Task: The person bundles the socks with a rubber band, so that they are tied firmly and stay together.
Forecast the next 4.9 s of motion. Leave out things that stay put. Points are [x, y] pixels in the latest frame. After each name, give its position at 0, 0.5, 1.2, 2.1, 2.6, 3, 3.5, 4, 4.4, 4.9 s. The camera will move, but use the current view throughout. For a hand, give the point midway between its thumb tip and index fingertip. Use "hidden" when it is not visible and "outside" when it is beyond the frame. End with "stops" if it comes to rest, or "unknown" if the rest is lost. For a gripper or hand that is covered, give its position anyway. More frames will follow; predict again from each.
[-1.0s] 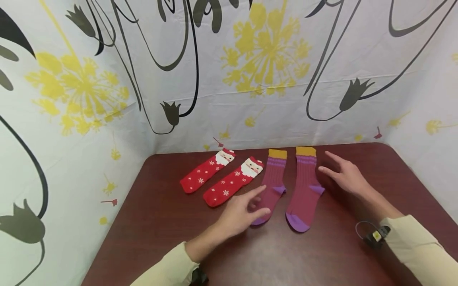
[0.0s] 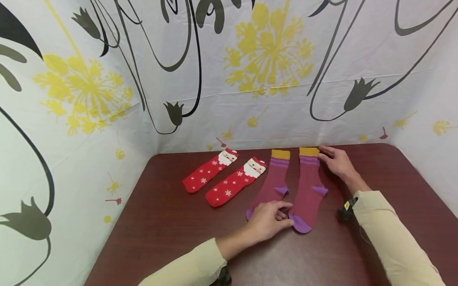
purple sock with yellow cuff: [310, 193] [309, 193] [310, 196] [294, 207] [281, 223] [275, 236] [265, 245] stops
left hand: [298, 215] [300, 216] [297, 222] [264, 222] [241, 231] [230, 238] [220, 239] [218, 235] [219, 232] [217, 225]
right hand: [323, 150] [321, 151] [320, 153] [328, 169] [328, 192] [322, 206] [323, 226] [321, 231] [321, 233] [321, 222]

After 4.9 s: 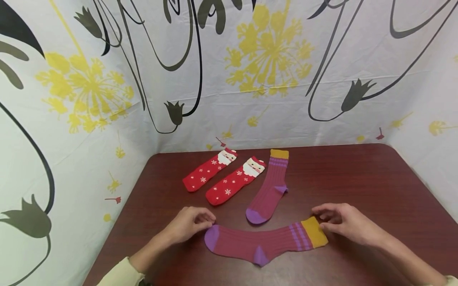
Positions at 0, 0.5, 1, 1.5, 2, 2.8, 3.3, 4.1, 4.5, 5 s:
left hand: [218, 223] [209, 208] [206, 197] [212, 194] [212, 194] [214, 194] [229, 198] [252, 210] [256, 211] [255, 212]
right hand: [319, 220] [315, 194] [300, 174] [276, 166] [262, 161] [261, 156] [277, 150] [287, 151] stops

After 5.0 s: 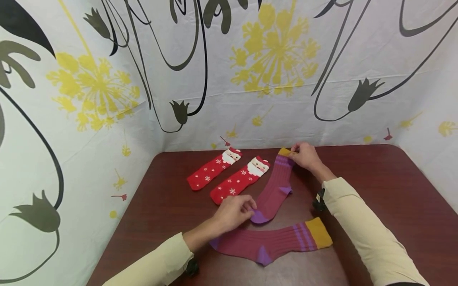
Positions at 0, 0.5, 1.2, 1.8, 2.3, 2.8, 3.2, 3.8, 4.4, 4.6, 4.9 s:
purple sock with yellow cuff: [276, 188] [272, 186] [268, 190] [267, 198] [264, 211] [267, 228] [268, 241] stops
left hand: [259, 211] [249, 206] [236, 202] [229, 207] [222, 208] [222, 219] [223, 229] [223, 234] [221, 237] stops
right hand: [295, 153] [300, 152] [305, 159] [320, 177] [321, 193] [326, 215] [326, 227] [324, 231] stops

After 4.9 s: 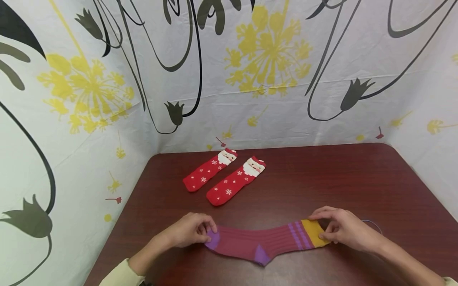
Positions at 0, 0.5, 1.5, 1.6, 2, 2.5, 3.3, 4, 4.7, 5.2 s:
red Santa sock: [235, 181] [235, 181] [235, 181] [235, 181] [235, 181] [235, 181] [235, 181] [236, 182] [239, 183] [245, 185]
left hand: [217, 237] [215, 234] [205, 195] [205, 193] [207, 191] [211, 191] [214, 191] stops
right hand: [318, 229] [317, 225] [305, 166] [302, 163] [288, 156] [275, 154] [260, 155] [258, 158] [264, 157] [274, 161]

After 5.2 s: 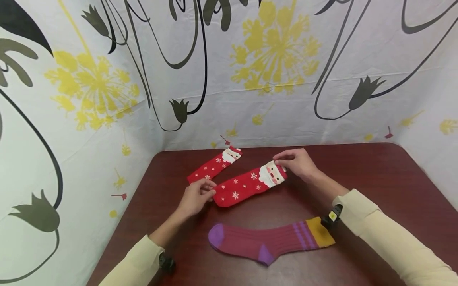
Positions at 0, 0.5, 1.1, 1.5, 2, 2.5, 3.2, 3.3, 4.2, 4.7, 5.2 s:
red Santa sock: [250, 184] [263, 199] [278, 230] [283, 236] stops
left hand: [220, 190] [228, 203] [241, 227] [245, 233] [245, 236] [244, 236] [242, 235] [242, 235] [230, 211] [209, 186] [192, 175]
right hand: [279, 161] [297, 177] [316, 208] [321, 216] [320, 217] [320, 219] [320, 219] [320, 219] [311, 200] [297, 168] [274, 152]

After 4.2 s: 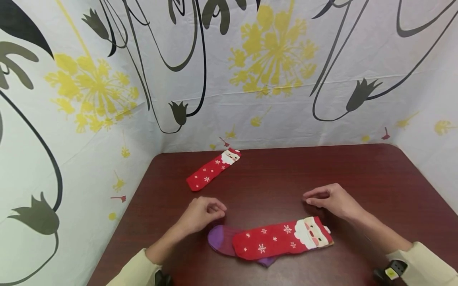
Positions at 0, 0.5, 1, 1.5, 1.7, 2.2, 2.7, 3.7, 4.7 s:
red Santa sock: [213, 169] [213, 169] [213, 169] [213, 169] [213, 169] [213, 169] [214, 169] [217, 173] [235, 180]
left hand: [229, 212] [208, 188] [191, 176] [187, 175] [188, 175] [190, 177] [192, 178] [193, 182] [210, 182]
right hand: [310, 200] [296, 169] [273, 153] [258, 147] [252, 147] [244, 147] [242, 148] [241, 156] [260, 161]

